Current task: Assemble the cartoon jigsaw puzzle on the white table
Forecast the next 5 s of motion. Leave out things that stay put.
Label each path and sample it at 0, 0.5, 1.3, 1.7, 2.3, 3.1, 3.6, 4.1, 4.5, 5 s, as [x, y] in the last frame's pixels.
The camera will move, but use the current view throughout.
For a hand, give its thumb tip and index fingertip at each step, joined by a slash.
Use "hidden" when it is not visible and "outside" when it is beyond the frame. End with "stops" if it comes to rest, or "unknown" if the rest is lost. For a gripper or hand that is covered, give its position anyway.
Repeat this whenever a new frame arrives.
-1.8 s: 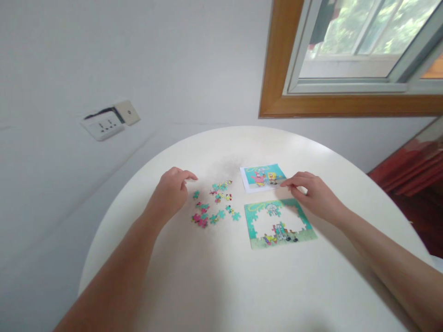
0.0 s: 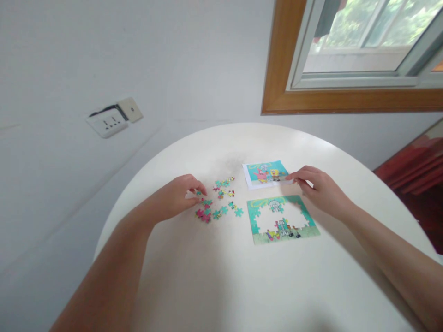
teal and yellow jigsaw piece: [226, 184] [226, 184] [226, 184] [226, 184] [226, 184] [226, 184] [226, 184] [227, 185] [241, 186] [283, 203]
left hand: [201, 198]/[205, 197] [217, 213]/[219, 209] [220, 209]/[221, 208] [222, 200]/[224, 201] [218, 198]/[224, 199] [193, 185]/[209, 186] [197, 187]/[213, 187] [199, 185]/[213, 188] [231, 185]/[234, 190] [280, 209]/[276, 216]
right hand: [300, 182]/[286, 181] [298, 182]/[285, 183] [300, 183]/[286, 183] [300, 182]/[286, 183] [301, 182]/[286, 183] [294, 184]/[283, 182] [233, 185]/[228, 182] [228, 186]/[225, 185] [243, 185]/[242, 184] [285, 200]/[281, 202]

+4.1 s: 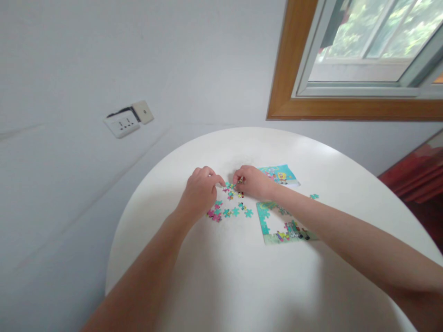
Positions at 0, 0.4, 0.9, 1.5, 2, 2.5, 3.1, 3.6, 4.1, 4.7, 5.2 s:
teal and yellow jigsaw piece: [237, 185] [253, 186] [295, 203] [307, 203] [300, 199] [299, 205] [294, 214] stops
left hand: [210, 185]/[223, 188] [243, 185]/[245, 191] [291, 209]/[287, 216] [293, 217]/[298, 217] [280, 210]/[284, 208] [280, 211]/[283, 208] [283, 216]/[288, 214] [287, 226]/[290, 222] [286, 225]/[289, 222] stops
right hand: [237, 186]/[234, 186] [255, 185]/[253, 184] [297, 201]/[293, 202] [309, 199]/[304, 203] [305, 198]/[294, 197] [305, 203]/[295, 204] [300, 211]/[293, 213] [299, 211]/[292, 213] [297, 213]/[290, 213] [302, 212]/[296, 214] [301, 214]/[295, 216]

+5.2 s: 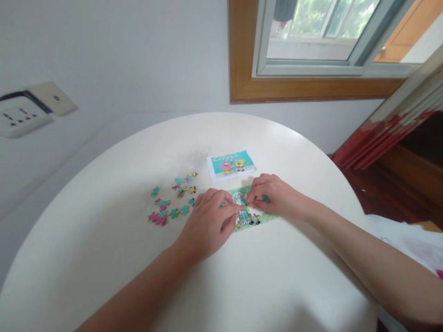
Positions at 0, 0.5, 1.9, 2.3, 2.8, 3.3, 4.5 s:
left hand: [235, 215]/[243, 210] [232, 215]/[244, 212] [176, 194]/[176, 188] [181, 195]/[178, 191] [201, 198]/[200, 201] [234, 201]/[232, 204] [204, 191]/[203, 187]
right hand: [253, 202]/[248, 206] [254, 202]/[249, 206] [252, 194]/[244, 198] [254, 193]/[244, 196] [251, 195]/[242, 198] [252, 206]/[245, 209] [254, 204]/[239, 208]

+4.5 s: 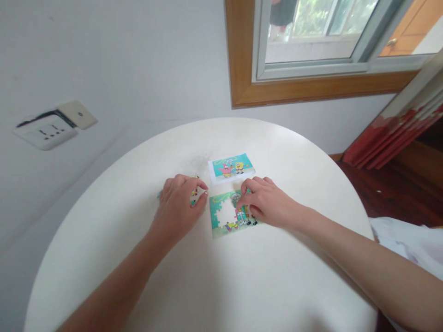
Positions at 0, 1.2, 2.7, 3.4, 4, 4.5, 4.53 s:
left hand: [203, 194]/[202, 190] [157, 191]/[162, 187] [151, 192]/[158, 188] [145, 193]/[157, 187] [156, 194]/[164, 188] [174, 195]/[177, 194] [177, 195]/[180, 195]
right hand: [250, 206]/[236, 210] [254, 202]/[242, 210] [247, 199]/[236, 201] [186, 188]/[181, 188] [184, 190]/[181, 188] [188, 186]/[180, 187] [190, 185]/[183, 186]

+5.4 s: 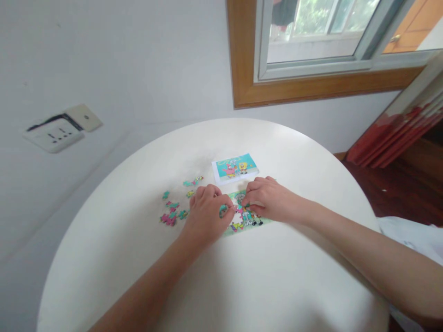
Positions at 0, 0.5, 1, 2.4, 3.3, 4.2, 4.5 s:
left hand: [232, 206]/[230, 208] [218, 197]/[222, 194] [172, 194]/[178, 189] [157, 190]/[163, 186] [160, 198]/[165, 196] [152, 200]/[161, 194] [154, 200]/[162, 194]
right hand: [253, 208]/[243, 208] [252, 208]/[240, 207] [250, 210]/[237, 214] [240, 216]/[237, 210] [245, 214]/[238, 215] [172, 225]/[167, 224] [174, 225]/[169, 229]

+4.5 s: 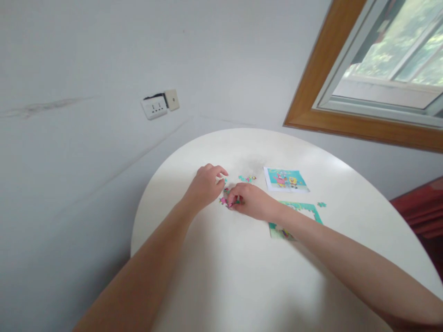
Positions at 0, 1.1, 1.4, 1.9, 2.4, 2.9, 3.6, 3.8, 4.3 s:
pink jigsaw piece: [229, 205] [287, 218] [287, 219] [290, 221] [291, 222] [291, 222] [292, 221] [291, 220] hidden
left hand: [221, 180]/[226, 177] [270, 224]/[286, 232] [270, 225]/[286, 234] [271, 225]/[288, 233] [270, 224]/[288, 233] [271, 225]/[287, 233] [270, 221]/[286, 229] [254, 192]/[264, 195] [227, 169]/[234, 170]
right hand: [233, 207]/[229, 209] [293, 221]/[292, 224] [290, 220]/[291, 221] [291, 216]/[289, 216] [298, 220]/[291, 223] [299, 222]/[292, 225] [300, 225]/[293, 230] [299, 224]/[292, 229] [274, 214]/[267, 216]

